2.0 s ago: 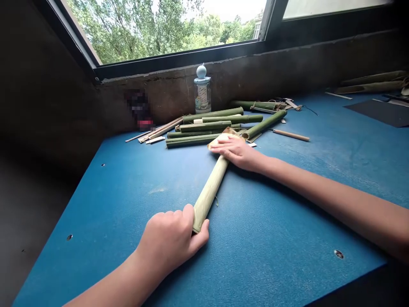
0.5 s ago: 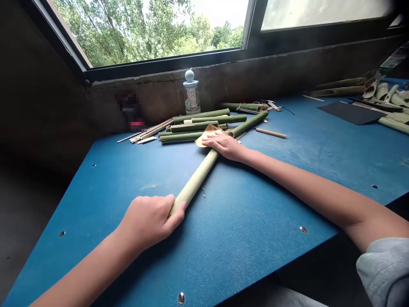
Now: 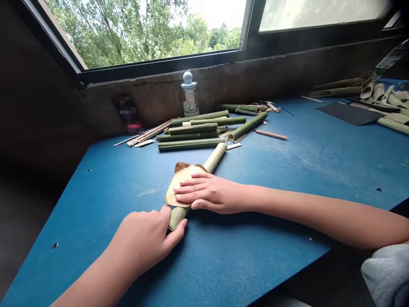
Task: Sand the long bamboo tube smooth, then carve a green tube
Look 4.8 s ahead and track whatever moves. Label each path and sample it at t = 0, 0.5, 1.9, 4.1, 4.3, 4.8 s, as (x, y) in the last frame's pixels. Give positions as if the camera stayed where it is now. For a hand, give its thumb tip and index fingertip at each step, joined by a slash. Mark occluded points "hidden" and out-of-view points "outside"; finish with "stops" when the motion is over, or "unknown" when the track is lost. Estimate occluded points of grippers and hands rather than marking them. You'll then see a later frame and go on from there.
long pale bamboo tube: (197, 185) (190, 179) (187, 175) (136, 197) (186, 174) (201, 171)
yellow-backed sandpaper piece: (186, 184) (203, 148) (184, 172) (233, 126) (230, 130) (222, 131)
left hand: (181, 219)/(162, 226) (175, 211)/(156, 219) (174, 208)/(155, 222) (211, 147)/(195, 142) (241, 150)/(222, 145) (176, 199)/(158, 208)
right hand: (197, 188)/(182, 184) (200, 162)/(190, 161) (193, 183)/(179, 179) (241, 114)/(229, 120) (227, 132)/(220, 123) (221, 143)/(211, 142)

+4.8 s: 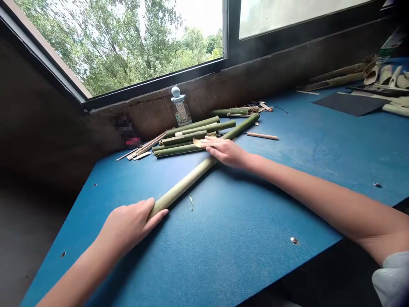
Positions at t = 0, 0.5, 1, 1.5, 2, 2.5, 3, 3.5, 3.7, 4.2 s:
long pale bamboo tube: (189, 181) (181, 195) (189, 190) (188, 191) (192, 186) (185, 187) (181, 187) (182, 194) (180, 193) (178, 187)
yellow-backed sandpaper piece: (206, 142) (196, 157) (199, 154) (197, 153) (177, 198) (184, 177) (193, 150) (176, 177) (177, 172) (187, 155)
left hand: (163, 209)/(148, 218) (163, 226)/(144, 238) (167, 233)/(163, 226) (168, 233)/(158, 236) (172, 231)/(160, 233) (168, 225)/(153, 237) (168, 226)/(152, 232) (172, 231)/(158, 237) (170, 232)/(153, 245) (166, 226)/(152, 233)
right hand: (205, 153)/(198, 152) (193, 171)/(186, 169) (200, 159)/(194, 160) (194, 172)/(188, 170) (179, 214)/(170, 205) (187, 191)/(178, 185) (193, 171)/(184, 169) (182, 190)/(174, 187) (183, 184)/(175, 182) (188, 173)/(180, 170)

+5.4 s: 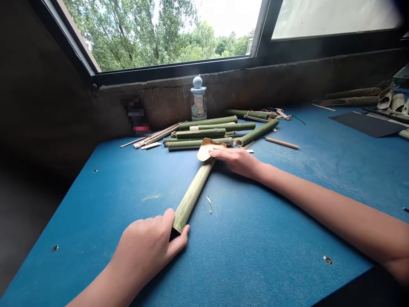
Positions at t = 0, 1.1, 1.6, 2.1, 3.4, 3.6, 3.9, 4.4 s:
long pale bamboo tube: (197, 185) (195, 194) (194, 189) (197, 194) (197, 195) (194, 188) (201, 193) (200, 190)
yellow-backed sandpaper piece: (210, 150) (200, 169) (204, 156) (207, 157) (197, 178) (219, 151) (217, 149) (188, 201)
left hand: (181, 227)/(164, 234) (183, 234)/(165, 242) (182, 228)/(164, 237) (183, 235)/(165, 243) (178, 234)/(158, 246) (169, 225)/(146, 230) (186, 238)/(166, 244) (188, 238)/(167, 253)
right hand: (223, 158)/(208, 158) (207, 172)/(195, 173) (207, 173)/(193, 175) (210, 172)/(199, 170) (208, 184)/(194, 186) (226, 156)/(210, 150) (216, 161)/(206, 155) (201, 216)/(184, 208)

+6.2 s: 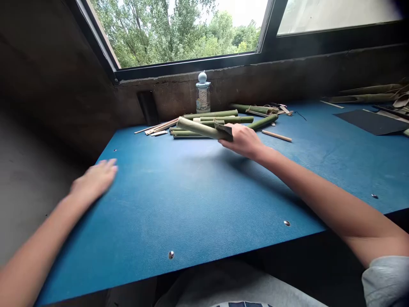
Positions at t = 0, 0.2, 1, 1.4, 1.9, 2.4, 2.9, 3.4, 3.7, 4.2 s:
long pale bamboo tube: (214, 133) (215, 132) (208, 152) (210, 153) (214, 155) (207, 159) (210, 170) (206, 167) (205, 165) (203, 171)
yellow-backed sandpaper piece: (224, 130) (225, 130) (214, 146) (212, 148) (231, 120) (221, 148) (215, 148) (210, 154) (224, 135) (214, 145)
right hand: (220, 142)/(224, 135) (220, 140)/(227, 135) (216, 157)/(214, 151) (217, 152)/(210, 151) (238, 131)/(219, 119) (217, 153)/(221, 153) (206, 156)/(214, 164) (203, 159)/(208, 165) (215, 144)/(219, 153) (207, 156)/(212, 163)

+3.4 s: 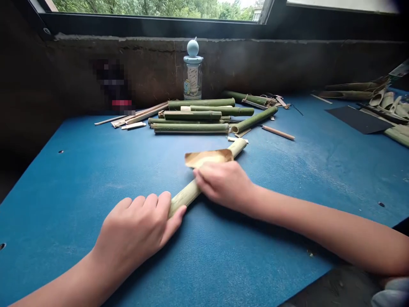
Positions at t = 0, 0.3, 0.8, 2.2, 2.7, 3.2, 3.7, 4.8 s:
long pale bamboo tube: (204, 179) (203, 177) (201, 186) (196, 185) (198, 177) (196, 175) (194, 176) hidden
yellow-backed sandpaper piece: (208, 159) (226, 133) (214, 146) (205, 142) (209, 136) (213, 131) (217, 126) (202, 133)
left hand: (180, 212)/(156, 219) (184, 217)/(159, 228) (188, 230)/(167, 237) (188, 228)/(166, 234) (183, 226)/(163, 236) (182, 228)/(162, 231) (177, 225)/(156, 235) unknown
right hand: (201, 168)/(206, 173) (215, 145)/(218, 155) (206, 164)/(210, 170) (195, 165)/(189, 172) unknown

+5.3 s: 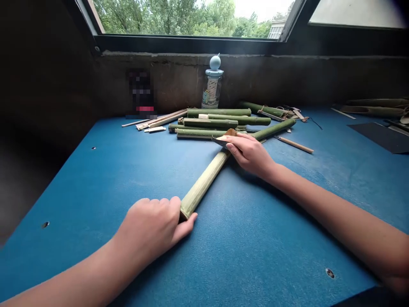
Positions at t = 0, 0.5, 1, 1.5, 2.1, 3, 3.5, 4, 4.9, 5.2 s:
long pale bamboo tube: (208, 175) (125, 192) (210, 183) (217, 184) (210, 180) (214, 182) (207, 173) (173, 142) (184, 143) (184, 143)
yellow-backed sandpaper piece: (229, 137) (280, 121) (255, 138) (253, 153) (228, 153) (216, 166) (246, 143) (292, 160) stops
wooden-handled carving knife: (295, 145) (295, 145) (295, 145) (295, 145) (295, 145) (295, 145) (295, 145) (295, 145) (265, 145) (265, 145)
green bamboo tube: (219, 112) (219, 112) (219, 112) (219, 112) (219, 112) (219, 112) (219, 112) (219, 112) (220, 109) (214, 103)
left hand: (188, 212)/(162, 220) (219, 148)/(207, 135) (185, 193)/(175, 183) (189, 213)/(164, 219) (186, 210)/(164, 216) (187, 212)/(167, 217) (176, 196)/(157, 198) (142, 151)/(137, 143) (214, 107)/(210, 104) (212, 103)/(207, 102)
right hand: (228, 145)/(222, 144) (275, 122)/(275, 138) (243, 146)/(234, 141) (231, 162)/(217, 157) (224, 164)/(210, 156) (222, 174)/(205, 168) (235, 161)/(221, 156) (307, 131)/(299, 126) (265, 144)/(261, 152) (264, 146)/(262, 154)

